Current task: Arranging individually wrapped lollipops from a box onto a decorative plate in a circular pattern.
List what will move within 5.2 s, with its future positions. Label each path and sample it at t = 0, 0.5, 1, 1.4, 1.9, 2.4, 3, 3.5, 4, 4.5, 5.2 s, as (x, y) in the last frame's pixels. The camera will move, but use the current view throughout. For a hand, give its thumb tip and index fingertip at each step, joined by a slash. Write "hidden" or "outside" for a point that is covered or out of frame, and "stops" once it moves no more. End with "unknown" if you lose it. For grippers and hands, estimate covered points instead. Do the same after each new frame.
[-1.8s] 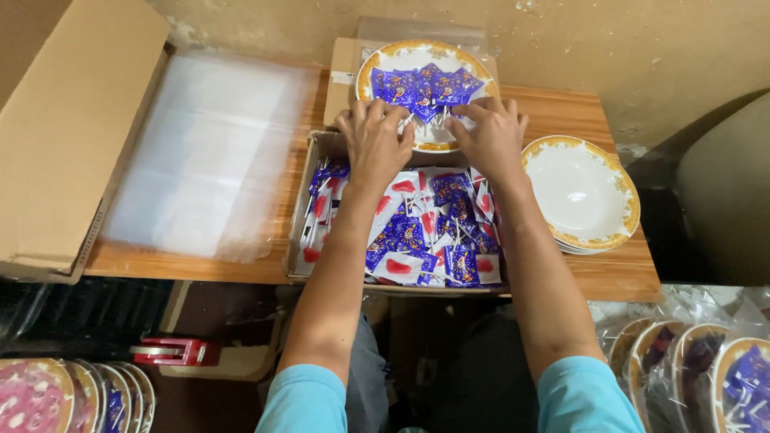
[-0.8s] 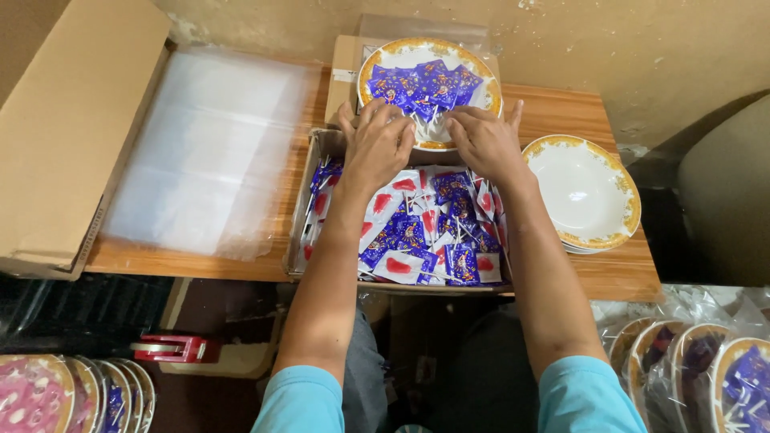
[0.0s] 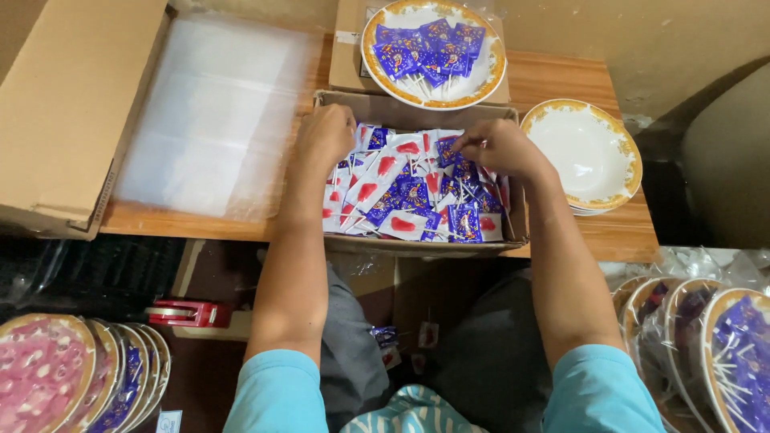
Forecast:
purple wrapped lollipop: hidden (373, 138) (372, 132) (378, 108) (389, 68) (417, 70) (412, 57) hidden hidden hidden hidden
purple wrapped lollipop: (449, 149) (445, 146) (447, 144) (443, 124) (459, 78) (465, 50) (458, 56) hidden hidden hidden hidden
left hand: (349, 131)/(355, 134) (356, 155)/(354, 150) (346, 155)/(349, 153) (347, 129)/(348, 130) (366, 96)/(364, 98) (401, 104)/(399, 99) (427, 82)/(416, 74) (414, 88)/(414, 86) (382, 77)/(382, 79) (363, 159)/(365, 161) (372, 169)/(372, 158)
right hand: (464, 152)/(457, 147) (432, 171)/(441, 168) (448, 166)/(454, 164) (461, 140)/(465, 139) (485, 102)/(490, 98) (480, 72)/(482, 74) (453, 72)/(463, 71) (449, 87)/(449, 71) (480, 90)/(467, 71) (456, 148)/(444, 141) (445, 154)/(449, 149)

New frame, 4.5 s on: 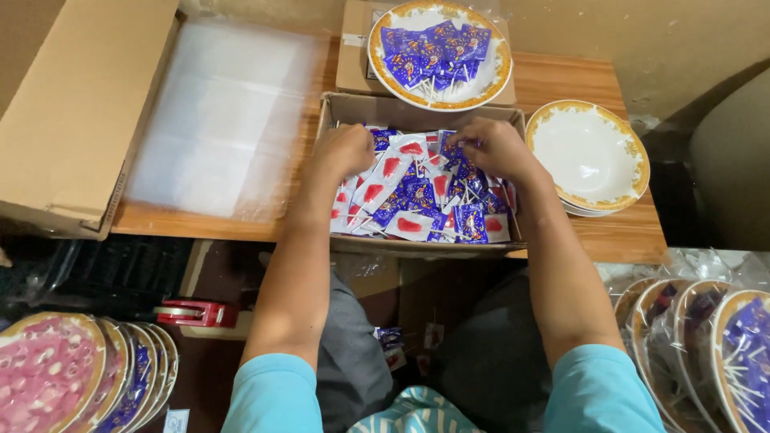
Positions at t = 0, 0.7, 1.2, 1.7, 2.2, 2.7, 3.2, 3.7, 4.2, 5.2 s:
purple wrapped lollipop: hidden hidden (389, 132) (394, 80) (436, 87) (422, 59) (425, 54) (423, 51) hidden hidden
purple wrapped lollipop: (451, 144) (449, 143) (464, 138) (487, 79) (501, 52) (494, 53) (480, 56) (478, 63) stops
left hand: (368, 159)/(371, 161) (377, 168)/(377, 158) (370, 152)/(371, 146) (381, 109)/(379, 109) (408, 114)/(412, 114) (413, 86)/(414, 79) (440, 103)/(439, 96) (441, 100)/(435, 93) (428, 100)/(426, 92) (399, 161)/(400, 157)
right hand: (461, 148)/(449, 141) (450, 154)/(453, 149) (502, 144)/(502, 132) (514, 104)/(517, 102) (519, 85)/(522, 84) (510, 82)/(512, 83) (467, 88)/(481, 78) (456, 94)/(452, 86) (460, 93)/(456, 80) (436, 179)/(431, 174)

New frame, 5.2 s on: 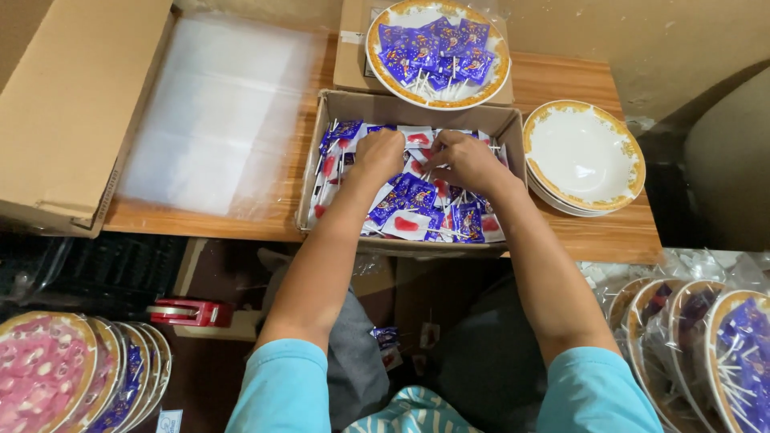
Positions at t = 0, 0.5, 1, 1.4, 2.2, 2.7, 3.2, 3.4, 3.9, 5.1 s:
purple wrapped lollipop: hidden (380, 136) (397, 85) (420, 83) (434, 63) hidden hidden hidden hidden hidden
purple wrapped lollipop: hidden hidden (475, 64) (475, 65) (471, 47) hidden hidden hidden hidden hidden
left hand: (395, 158)/(396, 154) (352, 160)/(355, 157) (367, 104)/(373, 103) (393, 105)/(394, 103) (421, 76)/(420, 68) (418, 83)/(402, 28) (416, 69)/(411, 40) (375, 58)/(369, 62) (370, 192)/(364, 189) (373, 110)/(375, 109)
right hand: (432, 176)/(427, 171) (452, 189)/(454, 182) (493, 111)/(497, 102) (490, 90)/(493, 84) (476, 76)/(479, 69) (454, 92)/(478, 29) (475, 67)/(484, 36) (510, 78)/(493, 75) (444, 164)/(430, 159) (479, 108)/(481, 99)

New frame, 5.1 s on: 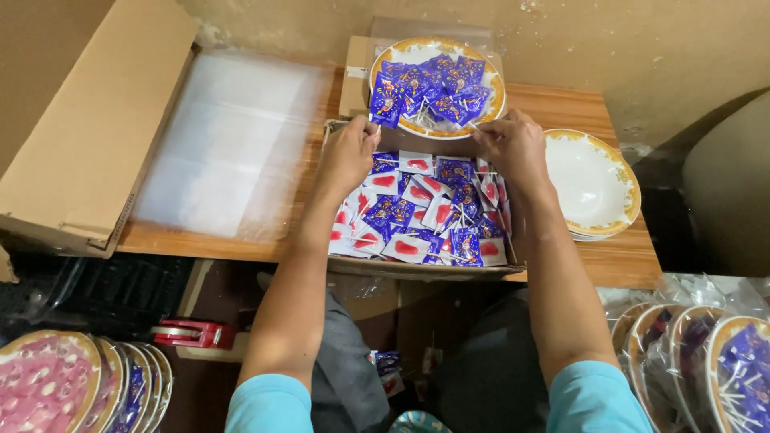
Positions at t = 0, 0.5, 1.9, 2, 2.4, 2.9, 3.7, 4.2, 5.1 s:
purple wrapped lollipop: (386, 106) (436, 109) hidden hidden hidden hidden hidden hidden hidden
purple wrapped lollipop: (448, 109) (473, 76) hidden hidden hidden hidden hidden hidden hidden
red lollipop in white and purple wrapper: (415, 162) (415, 162) (415, 162) (415, 162) (401, 160) (376, 161) (374, 134) (406, 101) (411, 67)
purple wrapped lollipop: hidden hidden hidden hidden hidden hidden (421, 181) (455, 109) (444, 91)
left hand: (376, 138)/(378, 137) (410, 136)/(416, 133) (385, 157)/(388, 150) (387, 171)/(392, 157) (368, 159)/(374, 150) (348, 166)/(348, 158) (340, 150)/(348, 150) (378, 128)/(387, 128) (437, 105)/(431, 97)
right hand: (476, 136)/(479, 128) (490, 107)/(493, 105) (463, 169)/(459, 169) (451, 178)/(446, 174) (436, 177)/(419, 173) (433, 185)/(414, 180) (445, 192)/(442, 181) (475, 123)/(471, 117) (446, 97)/(452, 94)

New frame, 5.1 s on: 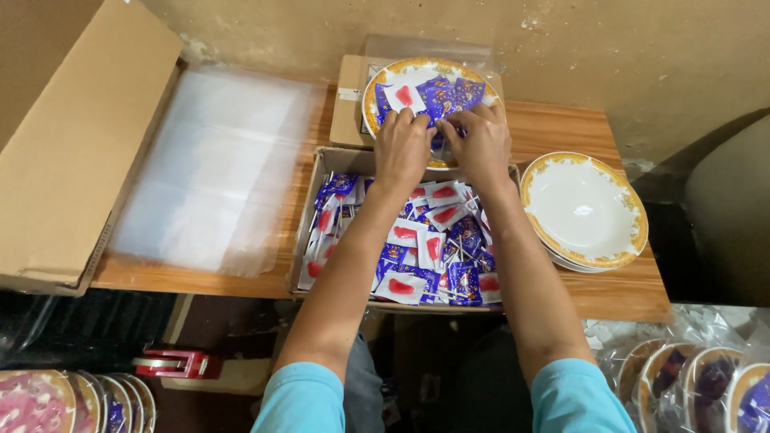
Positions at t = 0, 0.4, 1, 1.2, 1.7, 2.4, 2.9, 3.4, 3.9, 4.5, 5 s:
red lollipop in white and purple wrapper: (404, 97) (396, 86) (403, 86) (399, 86) (407, 94) (398, 98) (411, 103) (415, 106) (414, 112) (429, 123) (416, 103)
left hand: (433, 132)/(426, 124) (417, 134)/(419, 114) (427, 134)/(424, 104) (425, 130)/(414, 99) (407, 124)/(403, 114) (414, 127)/(405, 113) (400, 129)/(399, 109) (394, 133)/(404, 122) (394, 134)/(401, 128) (417, 152)/(420, 145) (418, 115)/(404, 97)
right hand: (442, 124)/(448, 120) (428, 132)/(434, 112) (435, 116)/(443, 90) (437, 122)/(445, 95) (433, 125)/(443, 95) (422, 132)/(434, 102) (428, 130)/(431, 99) (433, 133)/(420, 111) (441, 127)/(427, 94) (450, 123)/(436, 89) (428, 126)/(437, 98)

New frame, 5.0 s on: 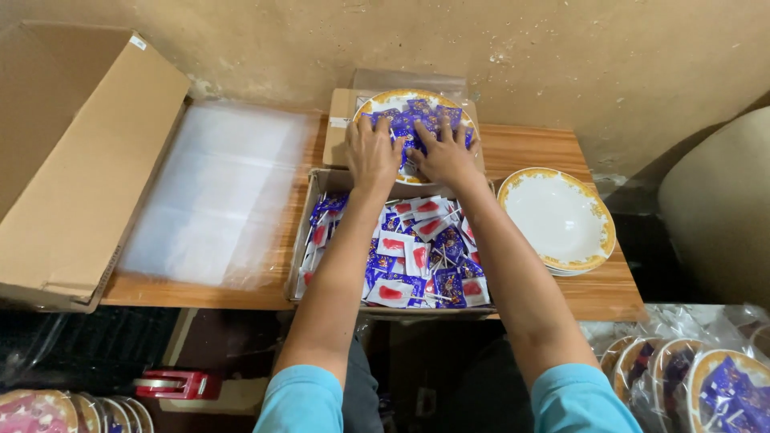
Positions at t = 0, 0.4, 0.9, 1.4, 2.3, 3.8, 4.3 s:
clear plastic bag: (410, 82) (410, 82) (411, 81) (421, 191) (419, 182) (423, 191) (425, 200)
left hand: (399, 140)/(386, 125) (392, 146)/(379, 115) (371, 151)/(360, 111) (367, 148)/(363, 133) (379, 166)/(369, 149) (391, 241)/(365, 187) (380, 178)/(350, 160)
right hand: (409, 150)/(416, 125) (427, 147)/(420, 124) (466, 149)/(475, 140) (464, 167)/(466, 157) (446, 178)/(453, 174) (420, 165)/(434, 158) (499, 165)/(515, 166)

